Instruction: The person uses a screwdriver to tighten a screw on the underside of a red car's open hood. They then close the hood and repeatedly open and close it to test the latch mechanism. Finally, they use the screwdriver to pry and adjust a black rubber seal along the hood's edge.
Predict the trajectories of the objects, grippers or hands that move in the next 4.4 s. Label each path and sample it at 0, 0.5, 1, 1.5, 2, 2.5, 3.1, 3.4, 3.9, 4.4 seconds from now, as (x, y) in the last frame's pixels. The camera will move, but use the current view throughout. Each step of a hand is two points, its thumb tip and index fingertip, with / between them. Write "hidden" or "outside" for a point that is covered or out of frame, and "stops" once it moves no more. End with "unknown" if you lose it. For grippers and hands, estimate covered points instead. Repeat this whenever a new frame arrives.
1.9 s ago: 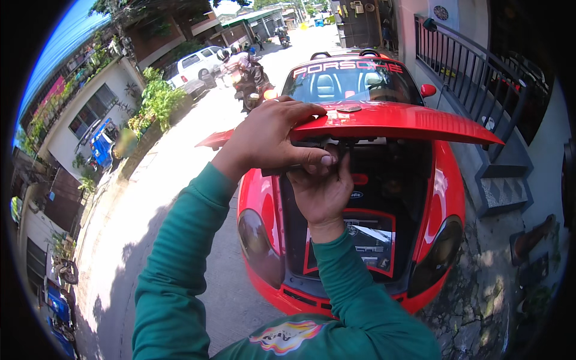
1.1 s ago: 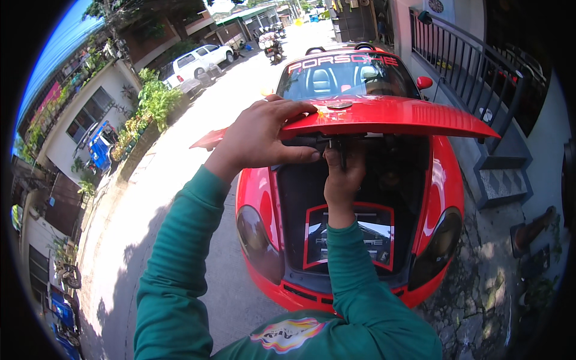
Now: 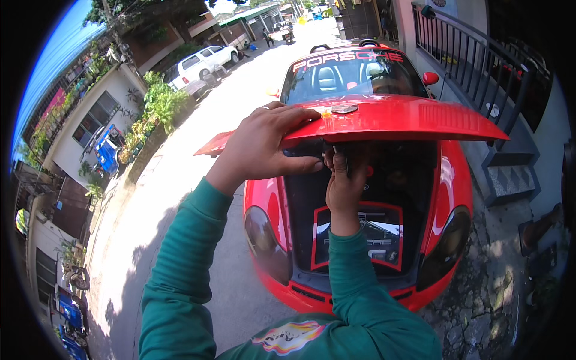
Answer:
red car hood: (360, 117) (359, 118) (357, 118) (351, 118) (347, 113) (348, 111) (349, 112) (349, 111) (353, 116) (354, 115)
L-shaped metal wrench (screwdriver-like tool): (345, 163) (287, 182) (317, 238) (339, 186) (346, 148) (346, 146) (345, 143) (320, 158) (310, 143) (345, 147)
left hand: (315, 166)/(313, 116) (309, 163)/(312, 115) (312, 154)/(315, 109) (322, 155)/(327, 101) (326, 144)/(326, 93) (328, 145)/(322, 97) (324, 142)/(315, 103) (326, 144)/(318, 101) (320, 164)/(326, 104) (326, 149)/(322, 99)
right hand: (338, 156)/(350, 136) (339, 160)/(319, 169) (320, 223)/(313, 225) (332, 186)/(325, 178) (335, 150)/(333, 137) (334, 148)/(335, 138) (327, 145)/(328, 135) (315, 145)/(304, 136) (313, 146)/(283, 141) (317, 144)/(318, 131)

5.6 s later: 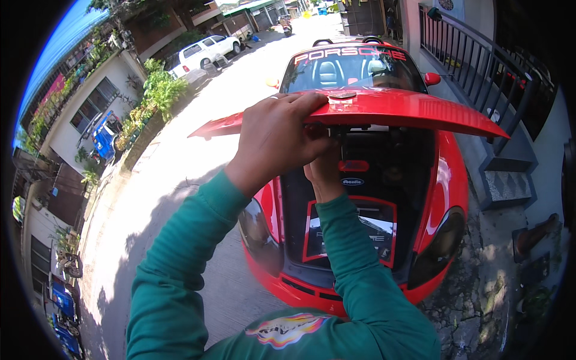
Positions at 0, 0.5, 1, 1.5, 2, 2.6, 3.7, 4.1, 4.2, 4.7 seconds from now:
red car hood: (356, 106) (357, 111) (350, 120) (357, 118) (358, 117) (351, 120) (363, 105) (361, 108) (363, 108) (357, 114)
L-shaped metal wrench (screwdriver-like tool): (320, 135) (347, 176) (370, 212) (392, 161) (393, 157) (378, 157) (392, 152) (397, 153) (395, 154) (400, 158)
left hand: (324, 141)/(323, 99) (320, 149)/(317, 107) (327, 165)/(325, 105) (335, 162)/(327, 101) (336, 161)/(326, 104) (337, 168)/(324, 116) (362, 143)/(356, 106) (365, 133)/(359, 110) (365, 130)/(359, 113) (363, 136)/(359, 120)
right hand: (310, 128)/(311, 114) (288, 139)/(280, 134) (358, 212)/(371, 210) (389, 167)/(411, 164) (389, 160)/(410, 158) (363, 160)/(368, 144) (383, 155)/(407, 154) (396, 161)/(415, 163) stops

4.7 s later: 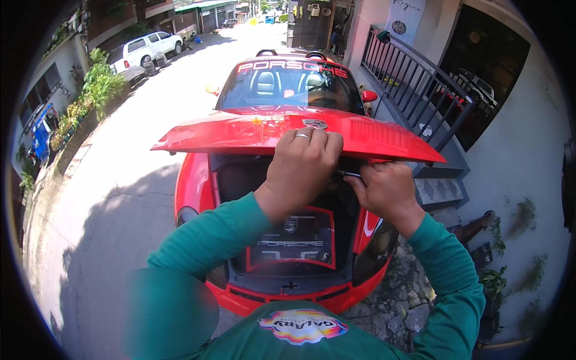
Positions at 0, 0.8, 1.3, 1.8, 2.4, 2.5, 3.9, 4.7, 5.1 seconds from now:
red car hood: (297, 129) (308, 124) (308, 186) (298, 212) stops
L-shaped metal wrench (screwdriver-like tool): (355, 175) (344, 169) (358, 290) (345, 332) (269, 300) (266, 300) (212, 330) (219, 331) (226, 335)
left hand: (326, 156)/(326, 143) (310, 177)/(319, 126) (318, 249)/(317, 205) (269, 312)/(268, 297) (269, 284)/(272, 286) (265, 283)/(268, 285) (215, 317)/(217, 320) (222, 318)/(223, 320) (231, 322)/(232, 324)
right hand: (351, 179)/(368, 180) (341, 173)/(356, 168) (358, 296)/(368, 296) (342, 333)/(347, 339) (271, 310)/(266, 309) (276, 306)/(270, 306) (341, 296)/(339, 296) (341, 302)/(337, 304) (341, 288)/(344, 289)

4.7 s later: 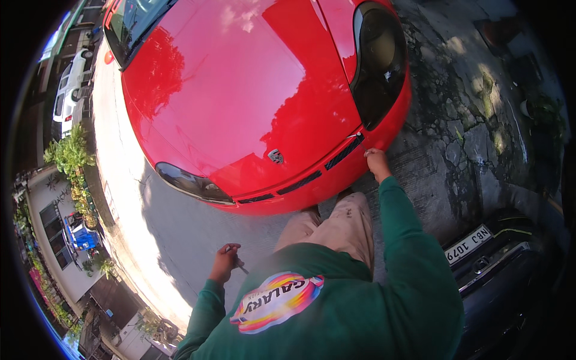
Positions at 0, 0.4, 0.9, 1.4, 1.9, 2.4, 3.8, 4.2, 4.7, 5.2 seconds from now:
red car hood: (241, 83) (241, 83) (241, 83) (241, 83) (241, 83) (241, 83) (241, 83) (228, 86) (227, 79) (227, 75)
L-shaped metal wrench (screwdriver-like tool): (239, 263) (248, 262) (255, 265) (259, 262) (259, 264) (263, 257) (243, 274) stops
left hand: (235, 249)/(239, 247) (245, 247)/(249, 246) (252, 247)/(256, 247) (255, 245)/(259, 244) (255, 246)/(259, 246) (262, 240)/(265, 238) (236, 257)/(239, 256) (232, 255)/(235, 254) (236, 263)/(239, 262) (237, 259)/(240, 258)
right hand: (366, 153)/(363, 155) (357, 133)/(363, 131) (364, 126)/(364, 132) (366, 126)/(365, 130) (365, 128)/(367, 127) (351, 138)/(363, 127) (305, 167)/(303, 168) (300, 162)/(300, 165) (303, 168)/(305, 170) (302, 160)/(299, 162)

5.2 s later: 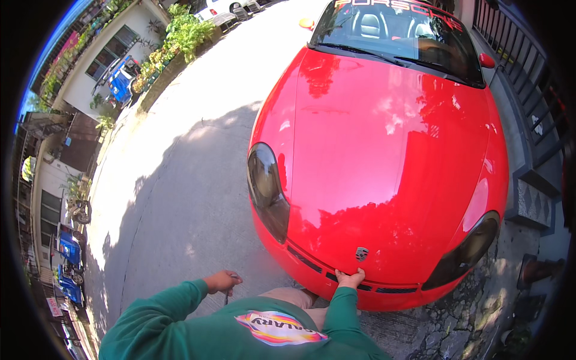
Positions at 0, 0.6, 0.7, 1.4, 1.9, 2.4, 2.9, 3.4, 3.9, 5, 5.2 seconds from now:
red car hood: (378, 157) (381, 166) (381, 162) (385, 153) (385, 153) (385, 153) (385, 153) (385, 153) (378, 169) (377, 157) (377, 155)
L-shaped metal wrench (screwdriver-like tool): (228, 291) (224, 297) (227, 296) (245, 310) (261, 323) (247, 318) (234, 320) (207, 294) (197, 270) (202, 287) (198, 287)
left hand: (239, 282)/(241, 282) (236, 287)/(236, 288) (240, 286)/(240, 287) (254, 295)/(254, 297) (262, 316)/(264, 317) (249, 308)/(251, 309) (238, 308)/(240, 310) (216, 285)/(218, 286) (209, 262)/(211, 263) (218, 279)/(218, 279) (213, 279)/(212, 279)
right hand: (360, 266)/(352, 264) (364, 282)/(357, 276) (372, 282)/(362, 276) (373, 296)/(375, 299) (345, 248)/(344, 232) (307, 215)/(306, 210) (304, 230)/(307, 226) (363, 280)/(361, 279) (358, 264)/(353, 261) (351, 263)/(348, 259) (352, 263)/(348, 260)

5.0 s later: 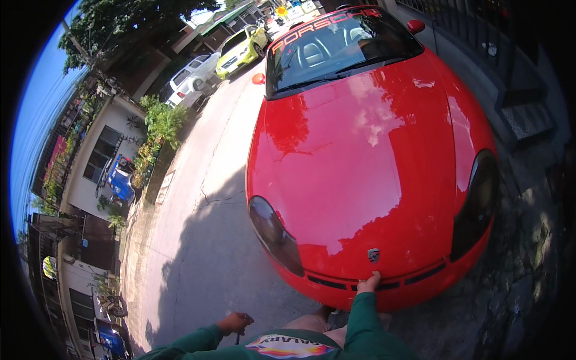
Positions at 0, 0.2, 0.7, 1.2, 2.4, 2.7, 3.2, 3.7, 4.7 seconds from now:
L-shaped metal wrench (screwdriver-like tool): (239, 333) (236, 334) hidden hidden (238, 333) (249, 344) (268, 358) outside (316, 354)
left hand: (251, 322)/(252, 323) (247, 324)/(248, 325) (240, 317)/(241, 319) (236, 317)/(237, 317) (247, 334)/(249, 334) (260, 336)/(261, 337) (277, 346)/(279, 348) (285, 351)/(288, 353) (316, 346)/(320, 347)
right hand: (374, 270)/(372, 268) (373, 269)/(369, 268) (350, 267)/(338, 273) (373, 279)/(370, 283) (434, 207)/(456, 203) (428, 213)/(451, 206) (335, 257)/(334, 238) (322, 252)/(314, 233) (317, 283)/(320, 280)

